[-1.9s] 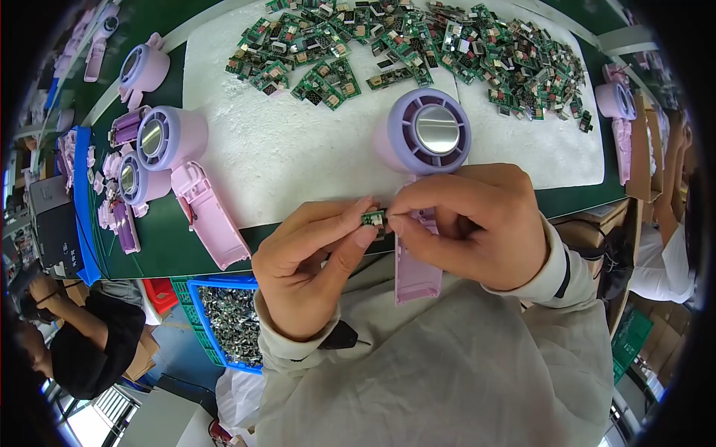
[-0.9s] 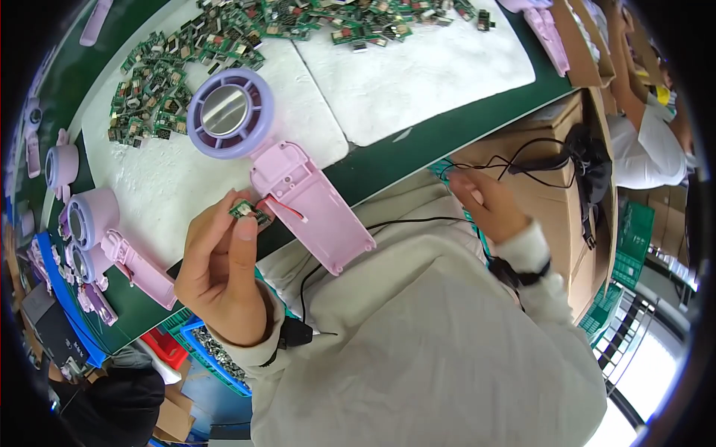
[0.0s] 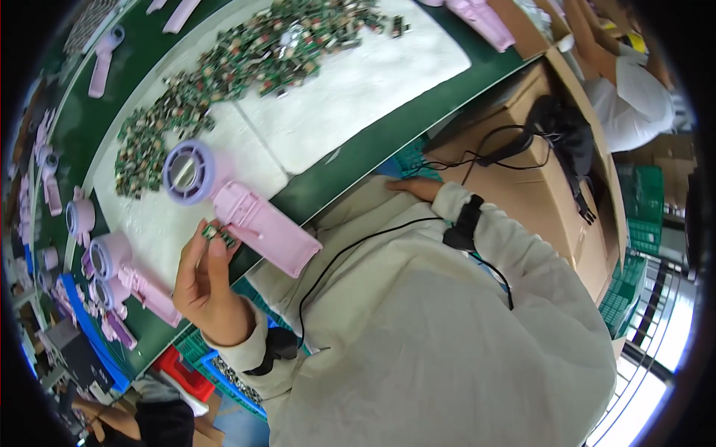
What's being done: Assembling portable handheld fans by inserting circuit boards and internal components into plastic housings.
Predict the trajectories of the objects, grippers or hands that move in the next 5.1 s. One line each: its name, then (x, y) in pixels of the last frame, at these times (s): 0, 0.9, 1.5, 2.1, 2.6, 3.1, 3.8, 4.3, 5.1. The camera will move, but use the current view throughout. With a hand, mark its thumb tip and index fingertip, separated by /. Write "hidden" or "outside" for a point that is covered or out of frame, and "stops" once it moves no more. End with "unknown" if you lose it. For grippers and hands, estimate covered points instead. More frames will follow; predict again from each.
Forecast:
pink and purple fan housing: (233, 203) (233, 203) (233, 203) (233, 203) (229, 190) (226, 192) (222, 189) (219, 193) (210, 192)
small green circuit board: (218, 235) (251, 229) (268, 217) (272, 205) (280, 212) (276, 210) (277, 210) (279, 210) (277, 225)
left hand: (218, 247)/(204, 225) (236, 245)/(218, 224) (246, 241)/(225, 216) (244, 238)/(226, 210) (245, 237)/(229, 209) (241, 236)/(225, 207) (247, 235)/(229, 208) (247, 239)/(228, 213) (259, 246)/(239, 224)
right hand: (385, 181)/(387, 191) (411, 190)/(415, 193) (419, 181)/(421, 183) (359, 236)/(310, 234) (289, 233)/(256, 225) (283, 231)/(251, 224) (272, 221)/(248, 222) (267, 208)/(244, 198) (259, 231)/(236, 222)

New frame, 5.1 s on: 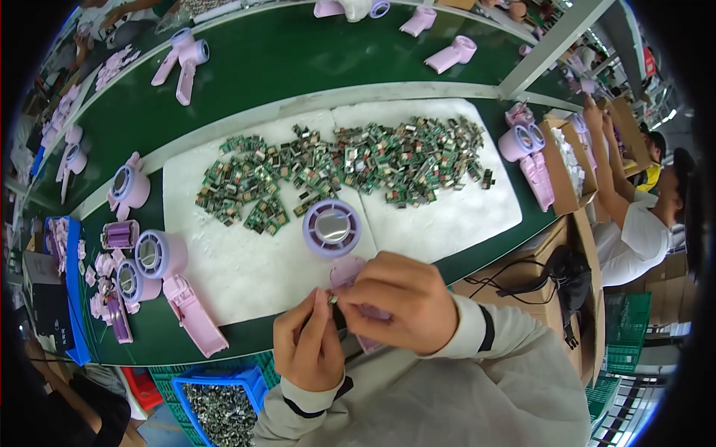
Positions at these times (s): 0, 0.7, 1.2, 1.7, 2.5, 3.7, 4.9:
pink and purple fan housing: (346, 266) (417, 89) (402, 32) (402, 32) (402, 32) hidden hidden
small green circuit board: (332, 298) (385, 69) (405, 67) (416, 67) hidden hidden hidden
pink and purple fan housing: (452, 54) hidden hidden (465, 62) (430, 191) (345, 269) (357, 274)
small green circuit board: hidden hidden hidden (291, 245) (293, 257) (302, 290) (340, 278)
left hand: (327, 314)/(327, 292) (296, 254)/(271, 215) (290, 249)/(280, 226) (316, 264)/(312, 243) (287, 281)/(283, 241) (313, 304)/(293, 275) (332, 294)/(330, 266)
right hand: (349, 306)/(341, 294) (418, 58)/(408, 65) (433, 35)/(446, 31) (479, 83)/(474, 76) (479, 225)/(438, 150) (351, 282)/(336, 273) (360, 289)/(351, 281)

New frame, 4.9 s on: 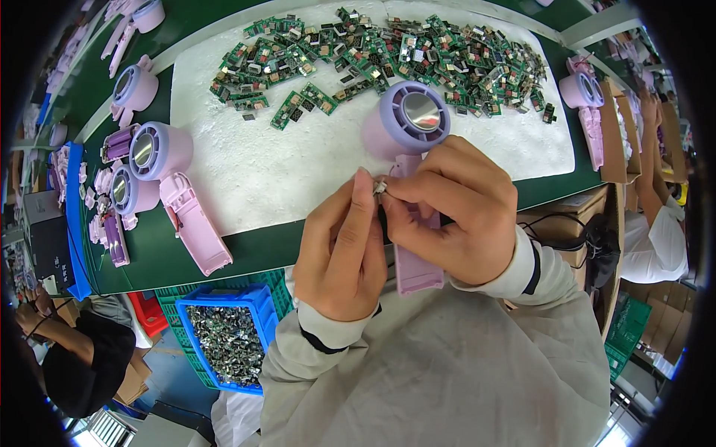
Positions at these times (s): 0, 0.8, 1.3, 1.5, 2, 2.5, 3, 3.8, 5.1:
pink and purple fan housing: (411, 179) (414, 174) (415, 168) (417, 168) (414, 164) (418, 166) (420, 166) (410, 168) outside
small green circuit board: (379, 187) (370, 182) (372, 183) (375, 185) (370, 182) (376, 185) (389, 184) (423, 188) outside
small green circuit board: (288, 110) (288, 110) (288, 110) (288, 110) (288, 110) (288, 110) (288, 110) (288, 110) (324, 119)
left hand: (365, 207)/(371, 168) (370, 196)/(368, 158) (369, 193)/(369, 155) (372, 196)/(372, 155) (370, 193)/(368, 155) (372, 196)/(367, 157) (375, 199)/(375, 161) (387, 214)/(391, 178) (307, 168)/(309, 131)
right hand: (400, 205)/(395, 192) (422, 218)/(400, 207) (418, 211)/(403, 202) (409, 206)/(399, 182) (411, 208)/(392, 184) (418, 193)/(403, 180) (419, 173)/(414, 163) (409, 206)/(414, 191) outside

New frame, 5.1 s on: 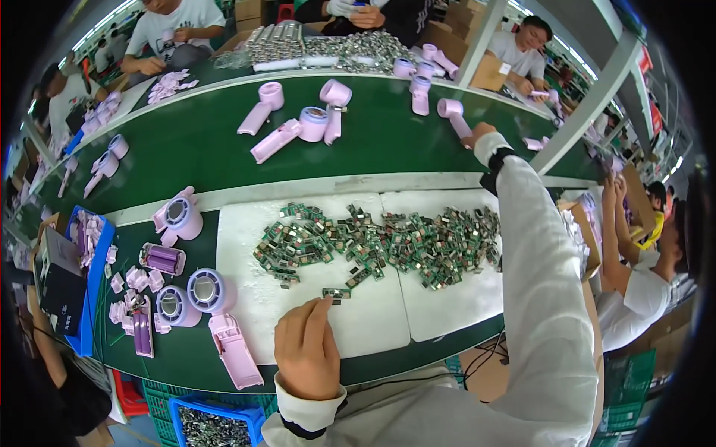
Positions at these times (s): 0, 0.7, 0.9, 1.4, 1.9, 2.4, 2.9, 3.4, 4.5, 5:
pink and purple fan housing: (456, 118) (420, 310) (402, 320) (381, 326) (377, 327) (373, 325) (368, 323) (367, 327) (383, 326) (378, 337)
small green circuit board: (336, 294) (321, 302) (319, 305) (352, 369) (375, 385) (371, 381) (334, 340) (334, 353) (355, 339) (351, 340)
left hand: (320, 324)/(325, 300) (321, 317)/(316, 296) (322, 327)/(316, 304) (338, 372)/(334, 350) (360, 390)/(375, 374) (363, 386)/(375, 368) (342, 350)/(329, 327) (341, 356)/(333, 339) (348, 355)/(347, 330) (348, 357)/(340, 331)
right hand: (462, 145)/(475, 138) (488, 349)/(475, 334) (454, 384)/(415, 372) (380, 358)/(361, 337) (369, 349)/(355, 337) (367, 350)/(349, 341) (361, 344)/(350, 334) (359, 348)/(351, 339) (370, 349)/(366, 339) (376, 361)/(364, 341)

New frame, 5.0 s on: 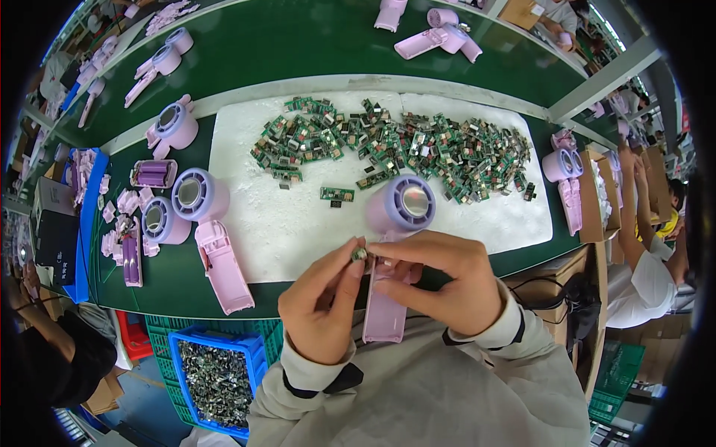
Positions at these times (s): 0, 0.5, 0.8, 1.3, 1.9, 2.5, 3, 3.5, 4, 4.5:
pink and purple fan housing: (393, 251) (389, 257) (395, 257) (396, 254) (400, 251) (407, 246) (475, 231) outside stops
small green circuit board: (360, 255) (364, 248) (367, 251) (365, 248) (371, 251) (384, 255) (445, 200) (383, 15) stops
pink and purple fan housing: (433, 40) (433, 40) (433, 40) (433, 40) (433, 40) (433, 40) (433, 40) (433, 40) (433, 40) (538, 65)
small green circuit board: (337, 194) (337, 194) (337, 194) (337, 194) (337, 194) (337, 194) (337, 194) (341, 215) hidden hidden
left hand: (356, 274)/(349, 241) (362, 264)/(361, 232) (363, 267)/(362, 236) (361, 267)/(360, 233) (363, 264)/(363, 234) (368, 270)/(375, 246) (349, 240)/(352, 198) (335, 231)/(345, 201) (338, 240)/(350, 214) (348, 241)/(359, 217)
right hand: (389, 280)/(378, 253) (404, 270)/(380, 257) (396, 277)/(381, 262) (388, 274)/(377, 257) (398, 257)/(393, 241) (395, 269)/(394, 256) (464, 195)/(454, 182) (436, 24)/(435, 23) (494, 67)/(496, 79) (524, 79)/(525, 86)

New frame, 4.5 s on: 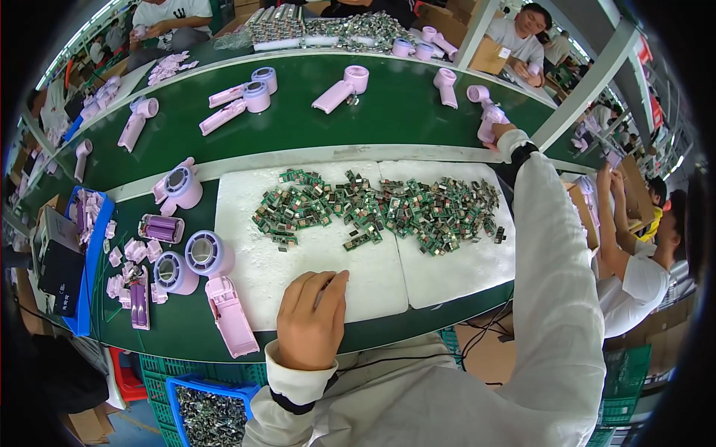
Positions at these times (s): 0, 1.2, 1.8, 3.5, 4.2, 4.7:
pink and purple fan housing: (490, 122) (347, 304) (352, 303) (376, 325) stops
small green circuit board: hidden (318, 347) (325, 351) (310, 281) stops
left hand: (336, 296)/(345, 275) (321, 352)/(311, 335) (325, 358)/(322, 339) (325, 335)/(332, 315) (330, 340)/(330, 321) (335, 337)/(329, 324)
right hand: (489, 127)/(490, 133) (357, 323)/(348, 315) (355, 328)/(326, 309) (375, 331)/(380, 284) (377, 321)/(374, 287) (374, 325)/(371, 296)

